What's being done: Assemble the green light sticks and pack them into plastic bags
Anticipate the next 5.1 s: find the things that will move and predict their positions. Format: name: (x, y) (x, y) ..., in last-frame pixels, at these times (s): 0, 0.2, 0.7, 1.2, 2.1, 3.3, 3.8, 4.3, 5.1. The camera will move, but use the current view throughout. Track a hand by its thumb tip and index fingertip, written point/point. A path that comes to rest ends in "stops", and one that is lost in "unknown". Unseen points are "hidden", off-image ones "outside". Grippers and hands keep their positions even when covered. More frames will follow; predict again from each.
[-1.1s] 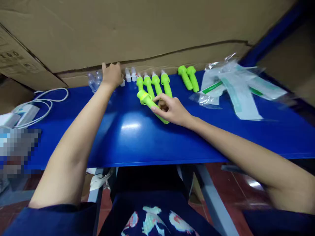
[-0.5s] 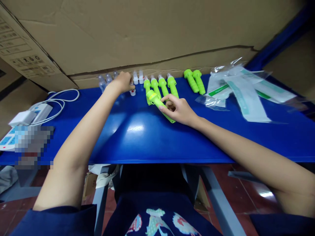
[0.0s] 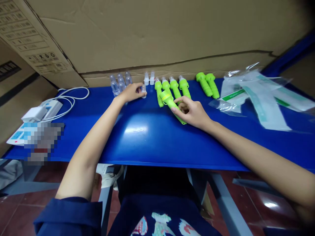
green light stick handle: (173, 106) (172, 105) (170, 90) (169, 94) (168, 94) (166, 99) stops
small white LED module: (144, 91) (142, 92) (148, 92) (149, 92) (150, 92) (147, 98) (147, 98) (147, 98) (151, 98)
left hand: (145, 94)/(142, 93) (144, 94)/(142, 94) (150, 93)/(148, 90) (148, 91)/(145, 92) (150, 89)/(147, 93) (159, 102)/(156, 97) (160, 101)/(156, 97) (159, 100)/(156, 98) (155, 88)/(155, 92)
right hand: (170, 110)/(173, 106) (171, 109)/(173, 103) (175, 95)/(174, 87) (173, 95)/(172, 91) (172, 98)/(171, 93) (173, 103)/(159, 96) (175, 104)/(159, 99) (174, 103)/(160, 100) (173, 102)/(164, 92)

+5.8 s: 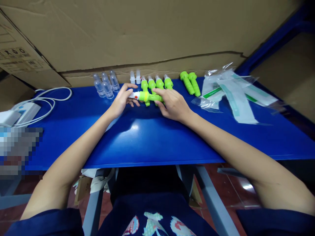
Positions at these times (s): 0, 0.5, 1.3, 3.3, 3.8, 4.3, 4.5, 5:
green light stick handle: (151, 97) (151, 105) (184, 90) (179, 94) (179, 94) (178, 93) stops
small white LED module: (135, 96) (137, 97) (178, 65) (172, 78) stops
left hand: (136, 89)/(137, 88) (141, 88)/(139, 91) (136, 81)/(141, 93) unknown
right hand: (155, 102)/(149, 89) (149, 108)/(141, 97) (175, 80)/(180, 69) (174, 85)/(174, 79) (174, 85)/(174, 80) (173, 85)/(173, 79) stops

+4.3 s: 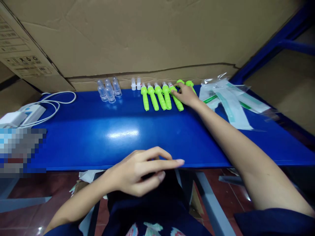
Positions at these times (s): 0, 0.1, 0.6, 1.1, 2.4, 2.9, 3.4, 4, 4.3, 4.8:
green light stick handle: (180, 83) (180, 83) (180, 83) (183, 90) (188, 102) (195, 97) (189, 94) (174, 95) (175, 94) (181, 94)
small white LED module: (133, 84) (133, 84) (133, 84) (133, 84) (133, 84) (134, 83) (134, 84) (135, 102) (135, 104) (136, 99)
left hand: (161, 173)/(187, 167) (151, 162)/(165, 160) (150, 162)/(160, 160) (151, 161)/(159, 159) (140, 116)/(144, 116) (135, 88)/(136, 77) (139, 85)/(136, 84) (135, 100)/(134, 99) (134, 100)/(130, 100) (134, 101)/(128, 99)
right hand: (172, 92)/(172, 87) (172, 91)/(172, 86) (171, 90)/(173, 87) (182, 84)/(184, 82) (183, 92)/(183, 92) (177, 93)/(181, 96) (183, 88)/(184, 89) (180, 85)/(178, 88) (181, 85)/(180, 87) (183, 83)/(181, 83)

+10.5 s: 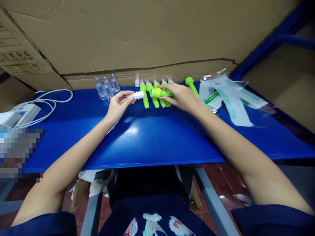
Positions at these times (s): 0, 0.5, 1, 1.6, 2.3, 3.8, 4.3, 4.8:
green light stick handle: (162, 93) (160, 96) (160, 98) (159, 99) (156, 100) (153, 107) (159, 111) (182, 91)
small white LED module: (138, 96) (141, 97) (142, 99) (141, 98) (140, 97) (139, 100) (142, 97) (177, 69)
left hand: (136, 96)/(134, 94) (139, 98)/(135, 95) (141, 101)/(136, 97) (139, 99)/(136, 95) (137, 96)/(134, 94) (137, 95)/(136, 97) (135, 95)/(137, 95) (134, 95)/(137, 98)
right hand: (161, 98)/(156, 89) (160, 100)/(154, 92) (159, 103)/(152, 93) (157, 102)/(152, 94) (157, 104)/(149, 91) (150, 111)/(142, 98) (152, 111)/(146, 98) (173, 84)/(179, 74)

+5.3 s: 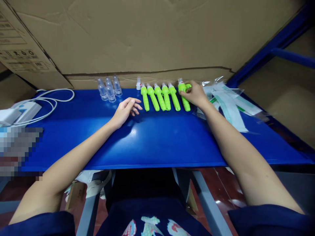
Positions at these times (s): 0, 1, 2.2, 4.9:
left hand: (137, 98)/(140, 102) (137, 101)/(141, 107) (139, 104)/(143, 108) unknown
right hand: (179, 92)/(182, 84) (177, 95)/(179, 86) (178, 94)/(179, 87) (186, 94)/(189, 91)

